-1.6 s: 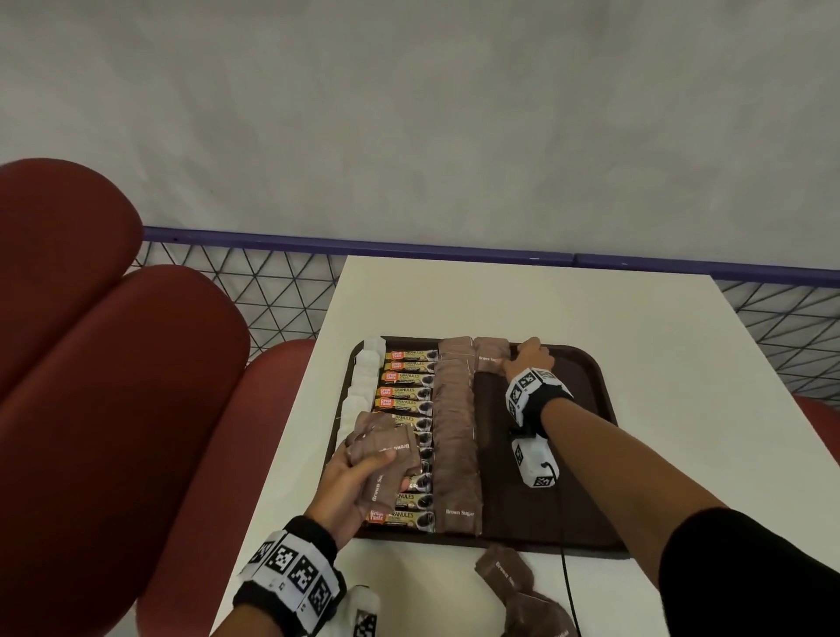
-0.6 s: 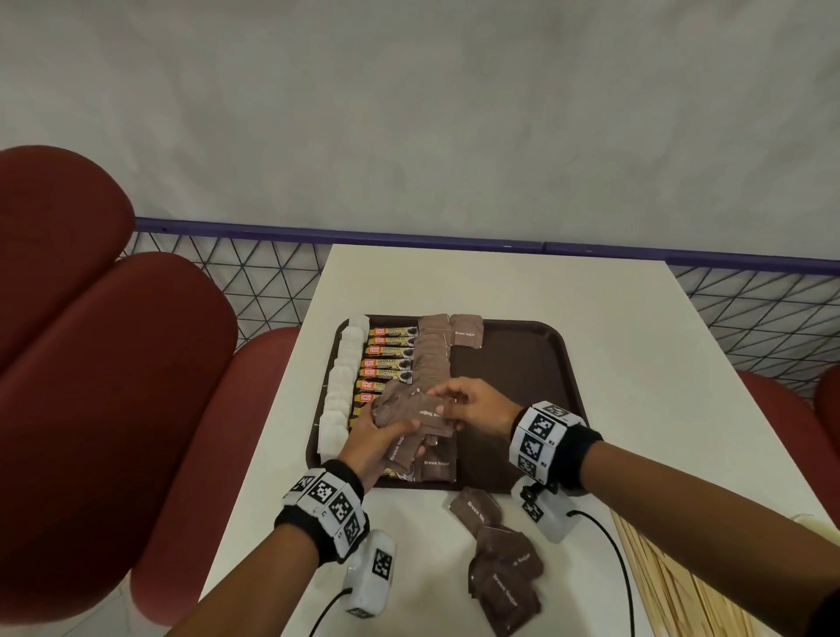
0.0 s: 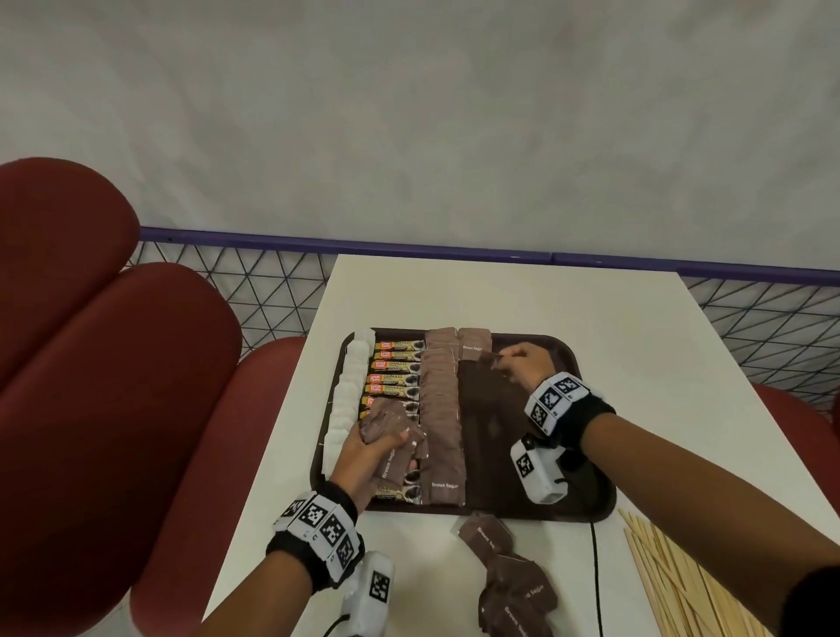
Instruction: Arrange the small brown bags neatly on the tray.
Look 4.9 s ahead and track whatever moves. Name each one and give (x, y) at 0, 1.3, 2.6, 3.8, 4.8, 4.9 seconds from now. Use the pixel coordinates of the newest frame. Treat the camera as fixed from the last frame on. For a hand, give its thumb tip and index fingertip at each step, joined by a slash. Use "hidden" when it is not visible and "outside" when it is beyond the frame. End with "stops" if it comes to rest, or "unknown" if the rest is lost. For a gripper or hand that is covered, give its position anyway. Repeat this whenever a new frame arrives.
bunch of brown sugar packets: (391, 440) (370, 430) (396, 419) (372, 414) (380, 419) (381, 419)
brown sugar packet: hidden hidden (424, 438) (475, 358) stops
brown sugar packet: hidden hidden hidden (385, 415) (406, 422) (411, 425)
left hand: (408, 435)/(399, 413) (378, 431)/(373, 404) (398, 419)/(392, 403) (375, 415)/(369, 395) (402, 424)/(389, 399) (403, 426)/(389, 400)
right hand: (497, 367)/(499, 358) (483, 358)/(497, 357) (433, 437)/(443, 424) (477, 364)/(492, 366) (408, 415)/(411, 401) (412, 422)/(417, 410)

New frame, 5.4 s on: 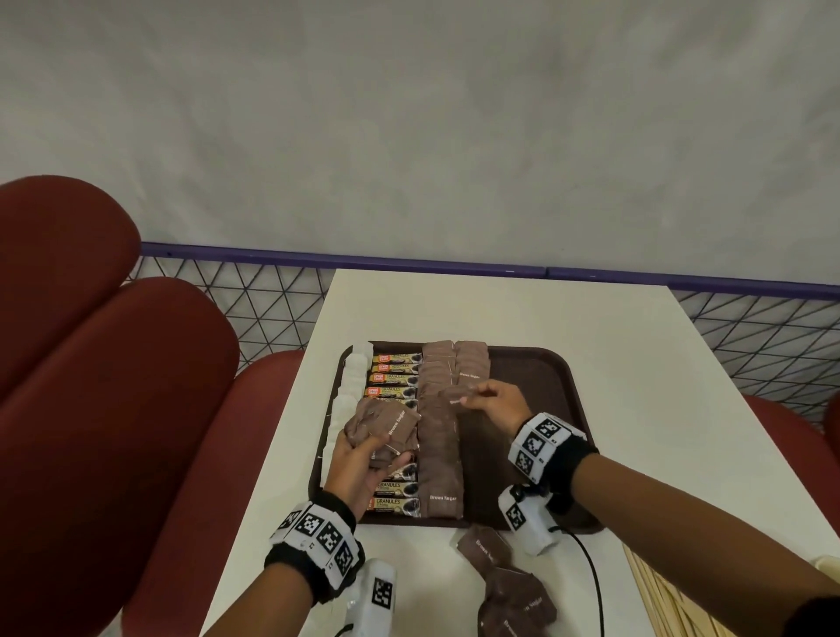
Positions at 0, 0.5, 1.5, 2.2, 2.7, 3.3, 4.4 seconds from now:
bunch of brown sugar packets: (383, 429) (374, 427) (388, 426) (387, 435) (382, 433) (365, 430) (393, 439)
brown sugar packet: (457, 399) (474, 384) (472, 380) (472, 380) hidden hidden hidden
brown sugar packet: hidden (388, 418) (409, 420) (419, 426) (472, 397) (473, 388) (477, 396)
right hand: (462, 401)/(466, 396) (480, 386)/(486, 382) (451, 386)/(457, 384) (423, 427)/(437, 422) (475, 401)/(486, 397) (479, 394)/(487, 391) (422, 422)/(425, 405)

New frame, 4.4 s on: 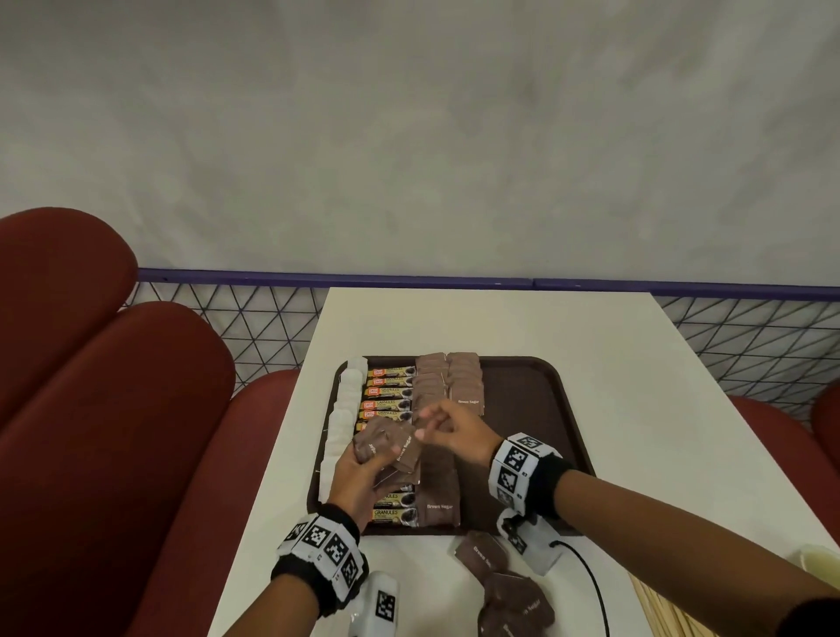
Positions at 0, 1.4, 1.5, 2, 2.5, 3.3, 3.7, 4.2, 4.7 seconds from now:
brown sugar packet: (404, 448) (466, 405) (466, 406) (468, 408) (468, 408) hidden hidden hidden hidden
brown sugar packet: hidden hidden hidden hidden hidden (430, 432) (428, 434) (435, 429) (468, 410)
left hand: (400, 450)/(390, 425) (373, 450)/(375, 429) (373, 452)/(376, 430) (385, 451)/(380, 431) (403, 452)/(394, 435) (395, 450)/(391, 434) (387, 444)/(388, 429) (390, 437)/(391, 423) (372, 437)/(372, 422)
right hand: (416, 432)/(419, 415) (477, 406)/(484, 400) (476, 405)/(485, 402) (474, 405)/(495, 385) (417, 428)/(419, 412) (438, 427)/(441, 425) (434, 426)/(435, 426) (443, 426)/(443, 419) (472, 413)/(481, 410)

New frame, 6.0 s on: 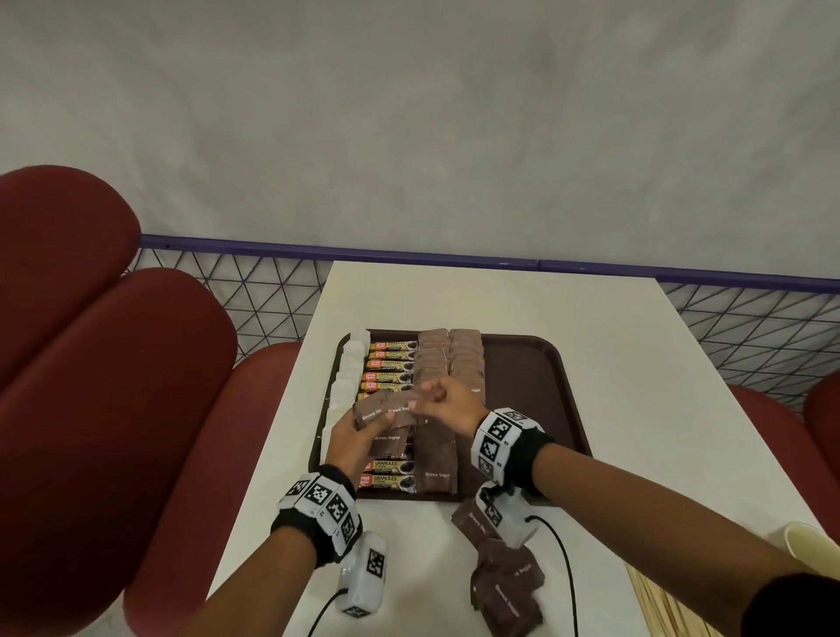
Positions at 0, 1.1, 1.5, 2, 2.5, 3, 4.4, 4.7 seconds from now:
bunch of brown sugar packets: (382, 423) (365, 416) (368, 417) (379, 418) (394, 430) (381, 423) (384, 415) (409, 413)
brown sugar packet: (403, 407) (471, 395) (469, 396) (466, 396) (469, 401) (469, 401) hidden hidden
brown sugar packet: hidden (365, 404) (372, 406) (382, 408) (405, 409) (460, 380) (462, 406) hidden
left hand: (391, 415)/(386, 396) (364, 414)/(360, 409) (359, 415)/(361, 405) (369, 415)/(368, 407) (389, 415)/(388, 409) (388, 433)/(371, 405) (381, 421)/(377, 412) (404, 424)/(397, 418)
right hand: (410, 401)/(419, 388) (484, 402)/(487, 401) (471, 395)/(485, 400) (470, 391)/(484, 375) (418, 418)/(419, 396) (471, 385)/(472, 383) (458, 403)/(463, 390) (422, 418)/(420, 404)

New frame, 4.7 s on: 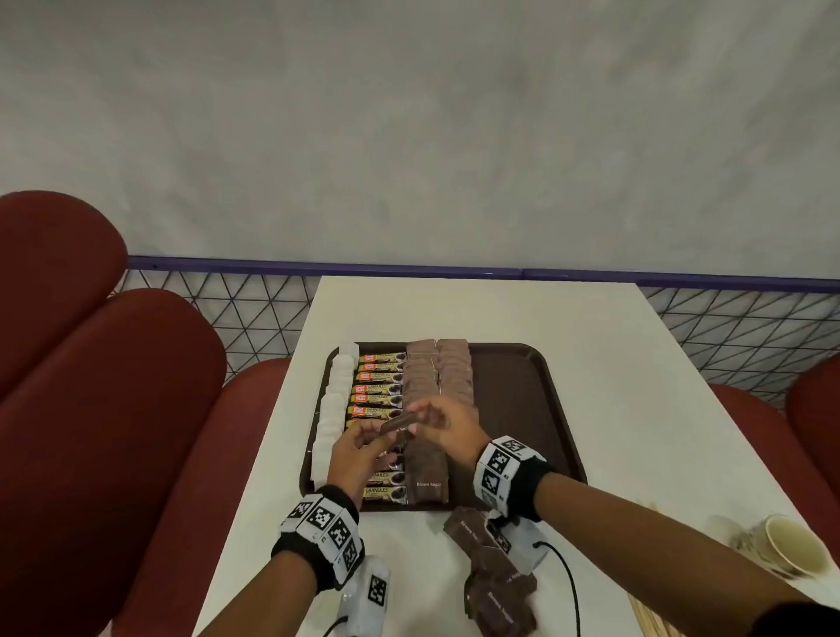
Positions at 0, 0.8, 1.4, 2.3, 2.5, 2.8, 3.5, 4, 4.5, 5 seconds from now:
bunch of brown sugar packets: (398, 423) (465, 424) (460, 425) (460, 425) (460, 425) (460, 425) (460, 425) (460, 425) (460, 425) hidden
bunch of brown sugar packets: (495, 578) (495, 578) (495, 578) (483, 572) (486, 576) (482, 574) (418, 500) (394, 476) (387, 476) (358, 467)
brown sugar packet: hidden hidden hidden hidden hidden hidden hidden (412, 462) (424, 466) (466, 432)
left hand: (394, 435)/(386, 429) (389, 438)/(387, 426) (411, 464)/(416, 452) (464, 536)/(455, 541) (457, 559)/(453, 559) (444, 570)/(446, 580) (411, 455)/(442, 476) (394, 460)/(409, 459) (401, 475)/(403, 462) (369, 468)/(371, 453)
right hand: (411, 427)/(408, 414) (474, 416)/(478, 414) (474, 415)/(483, 407) (481, 621)/(501, 514) (485, 613)/(492, 537) (483, 589)/(484, 551) (408, 506)/(417, 472) (404, 474)/(429, 456) (424, 479)/(435, 454) (483, 432)/(473, 415)

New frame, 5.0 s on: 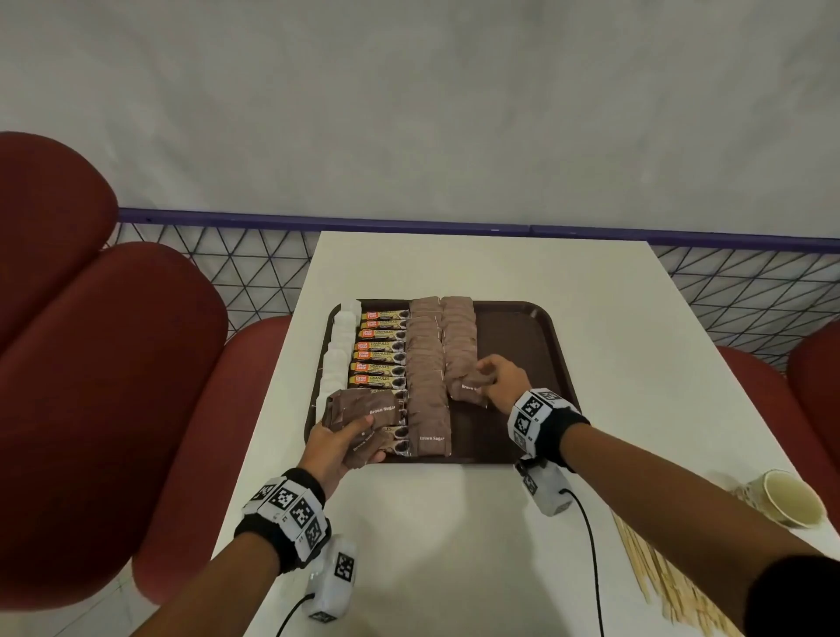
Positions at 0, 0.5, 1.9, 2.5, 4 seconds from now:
bunch of brown sugar packets: (362, 420) (359, 418) (385, 427) (378, 428) (391, 418)
brown sugar packet: (379, 408) (377, 406) (428, 400) (470, 398) (471, 403)
left hand: (373, 421)/(375, 407) (371, 418)/(373, 406) (395, 406)/(405, 404) (386, 410)/(392, 403) (395, 397)/(410, 402)
right hand: (487, 388)/(477, 371) (477, 387)/(475, 363) (442, 402)/(449, 394) (480, 396)/(488, 391) (400, 437)/(424, 432)

